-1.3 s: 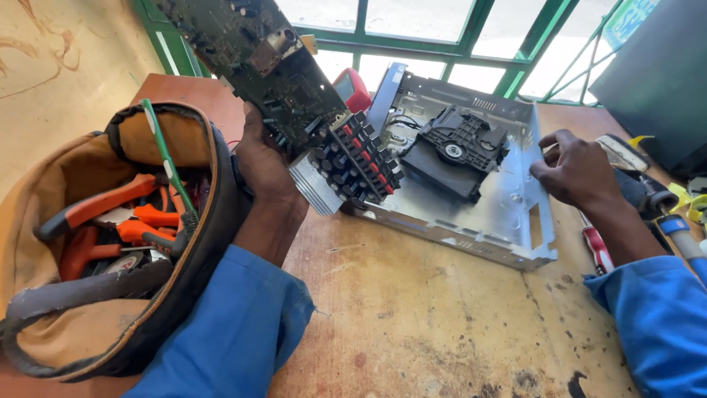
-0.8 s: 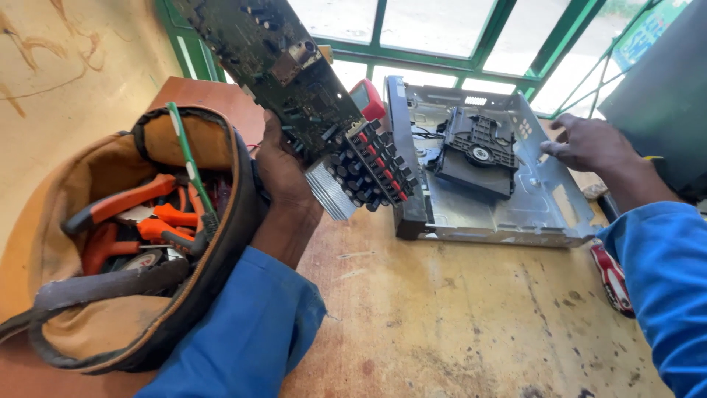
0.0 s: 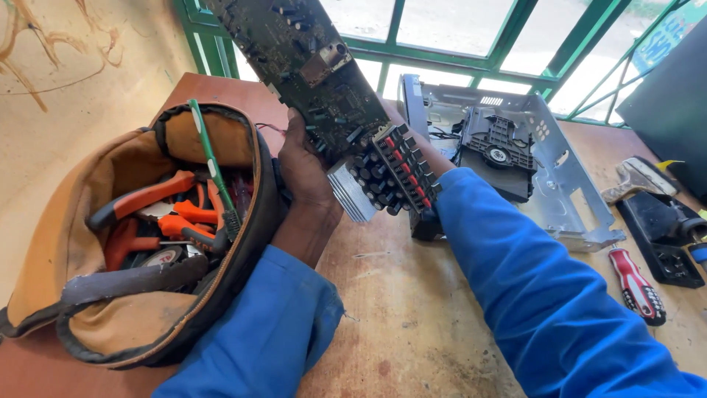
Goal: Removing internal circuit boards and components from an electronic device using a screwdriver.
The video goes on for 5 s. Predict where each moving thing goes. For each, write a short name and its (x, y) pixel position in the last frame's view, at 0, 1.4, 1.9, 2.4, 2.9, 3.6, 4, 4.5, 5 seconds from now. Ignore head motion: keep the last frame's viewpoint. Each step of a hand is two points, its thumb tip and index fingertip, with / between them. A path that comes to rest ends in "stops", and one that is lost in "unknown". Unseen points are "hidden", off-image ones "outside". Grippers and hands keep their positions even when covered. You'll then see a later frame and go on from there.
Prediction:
green circuit board: (320, 88) (434, 244) (457, 282) (458, 312) (455, 312) (455, 312) (455, 312) (454, 311) (476, 309)
open metal DVD player chassis: (503, 166) (545, 163) (517, 162) stops
stars-and-stripes screwdriver: (632, 276) (632, 276) (632, 276) (632, 276) (632, 276) (632, 296) (646, 332) stops
left hand: (296, 96)/(323, 102) (414, 243)/(419, 257) (443, 251)/(408, 277) (472, 265)/(430, 280) (467, 255)/(445, 254) (480, 387)/(476, 296) (457, 379)/(464, 294) outside/(458, 290) (457, 332)/(462, 260)
right hand: (372, 103)/(354, 83) (494, 231)/(505, 206) (506, 192)/(501, 175) (547, 245)/(546, 232) (596, 222)/(617, 223) (594, 268)/(616, 250) (578, 280)/(589, 263) (551, 323)/(544, 298) (591, 300)/(563, 294)

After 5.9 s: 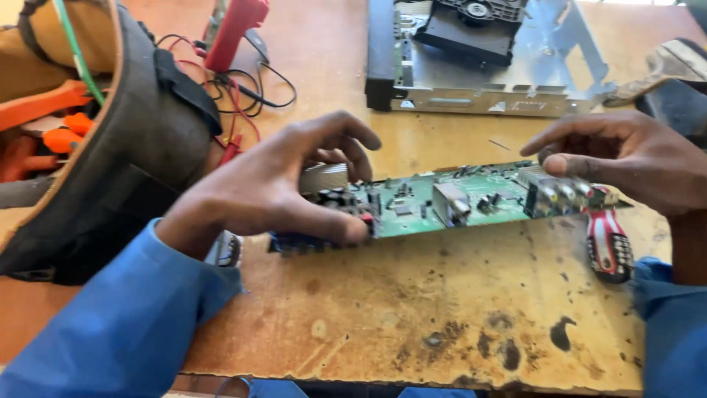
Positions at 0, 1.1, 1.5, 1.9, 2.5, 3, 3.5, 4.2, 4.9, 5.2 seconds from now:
green circuit board: (431, 205) (417, 207) (430, 205) (463, 213) (493, 112) (494, 187) (492, 179) (518, 181) (453, 199) (445, 207)
stars-and-stripes screwdriver: (605, 238) (605, 238) (605, 238) (605, 238) (605, 238) (605, 238) (605, 238) (605, 238) (621, 223) (626, 219)
left hand: (358, 236)/(375, 157) (344, 276)/(378, 181) (354, 280)/(368, 221) (372, 263)/(389, 223) (347, 166)/(402, 159) (397, 198)/(411, 200) (374, 208)/(409, 148) (359, 176)/(381, 146) (327, 160)/(346, 151) (331, 160)/(351, 153)
right hand: (546, 169)/(525, 153) (523, 179)/(519, 157) (531, 171)/(529, 150) (623, 101)/(621, 94) (645, 89)/(583, 92) (561, 113)/(581, 94) (569, 120)/(580, 102) (622, 180)/(611, 177) (570, 234)/(569, 236) (609, 230)/(626, 198)

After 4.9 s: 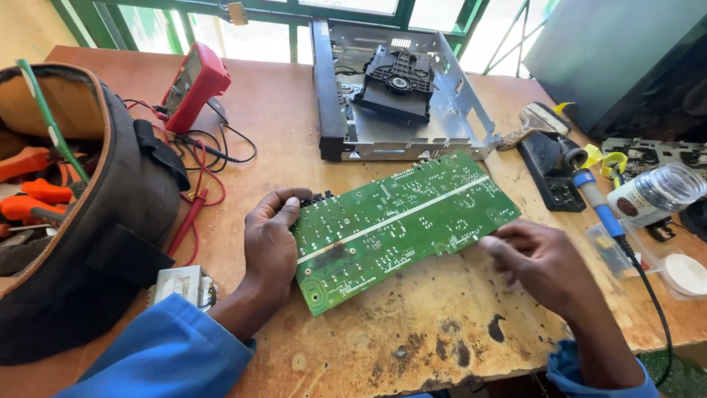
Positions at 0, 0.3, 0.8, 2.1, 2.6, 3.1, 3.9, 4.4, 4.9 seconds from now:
green circuit board: (400, 227) (395, 234) (428, 238) (442, 225) (440, 224) (433, 226) (428, 246) stops
stars-and-stripes screwdriver: (516, 233) (520, 228) (470, 165) (404, 134) stops
blue soldering iron: (591, 196) (591, 196) (591, 196) (591, 196) (591, 196) (591, 196) (591, 196) (605, 191) (598, 161)
left hand: (296, 203)/(311, 194) (299, 202)/(316, 195) (344, 196)/(350, 185) (356, 191)/(354, 184) (345, 200)/(328, 192) (344, 208)/(332, 195) (336, 215)/(330, 201) (335, 220)/(328, 202) (341, 221)/(333, 203)
right hand: (487, 243)/(487, 246) (512, 238)/(519, 214) (469, 172)/(460, 154) (389, 307)/(353, 192) (393, 282)/(371, 179) (564, 225)/(566, 215) (535, 197)/(519, 182) (628, 190)/(596, 198) (610, 155)/(595, 154)

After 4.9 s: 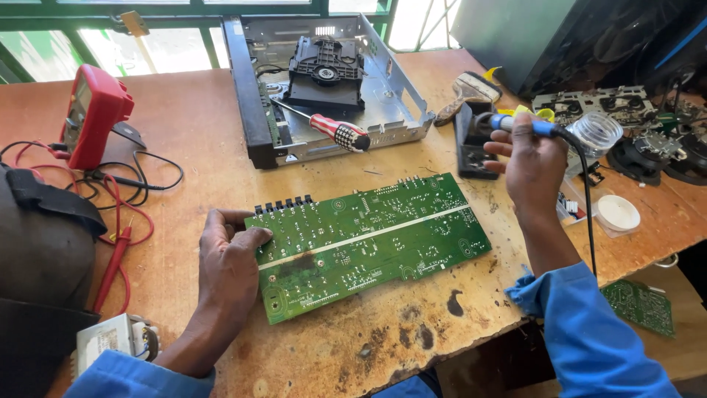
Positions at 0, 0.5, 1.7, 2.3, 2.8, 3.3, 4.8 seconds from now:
green circuit board: (370, 243) (372, 244) (348, 251) (330, 256) (341, 258) (336, 262) (334, 261)
blue soldering iron: (517, 125) (524, 116) (378, 161) (365, 187) (358, 192) (359, 200) (352, 211)
left hand: (270, 236)/(262, 217) (262, 229)/(256, 221) (259, 247)/(256, 229) (254, 242)/(250, 237) (260, 241)/(263, 236) (260, 241)/(261, 239) (262, 242)/(258, 247)
right hand: (525, 118)/(513, 118) (525, 102)/(512, 116) (394, 145)/(380, 153) (383, 166)/(371, 175) (366, 188)/(360, 180) (368, 190)/(365, 186) (364, 206)/(357, 196)

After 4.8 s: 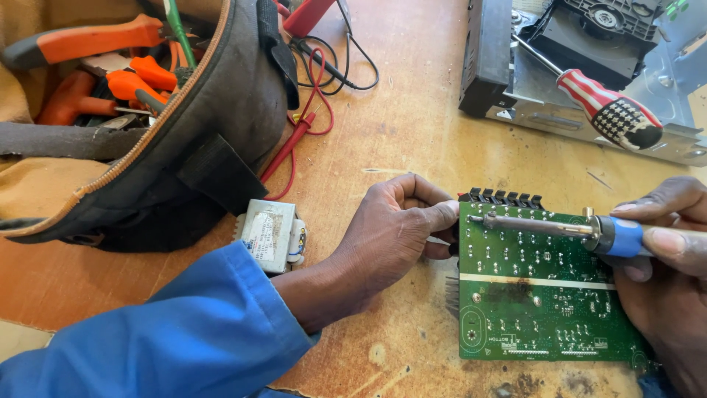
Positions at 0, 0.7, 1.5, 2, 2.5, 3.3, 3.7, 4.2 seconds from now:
blue soldering iron: (621, 237) (620, 240) (616, 237) (617, 243) (616, 242) (615, 241) (613, 244) (602, 242)
left hand: (459, 207)/(451, 211) (458, 218)/(443, 219) (460, 235)/(447, 218) (454, 226)/(445, 223) (453, 227)/(446, 225) (449, 234)/(449, 219) (445, 224)/(421, 204) (435, 241)/(456, 210)
right hand: (657, 242)/(628, 217) (656, 242)/(631, 222) (650, 235)/(633, 219) (649, 239)/(629, 224) (648, 240)/(627, 223) (650, 240)/(627, 222) (645, 243)/(627, 224) (634, 240)/(612, 227)

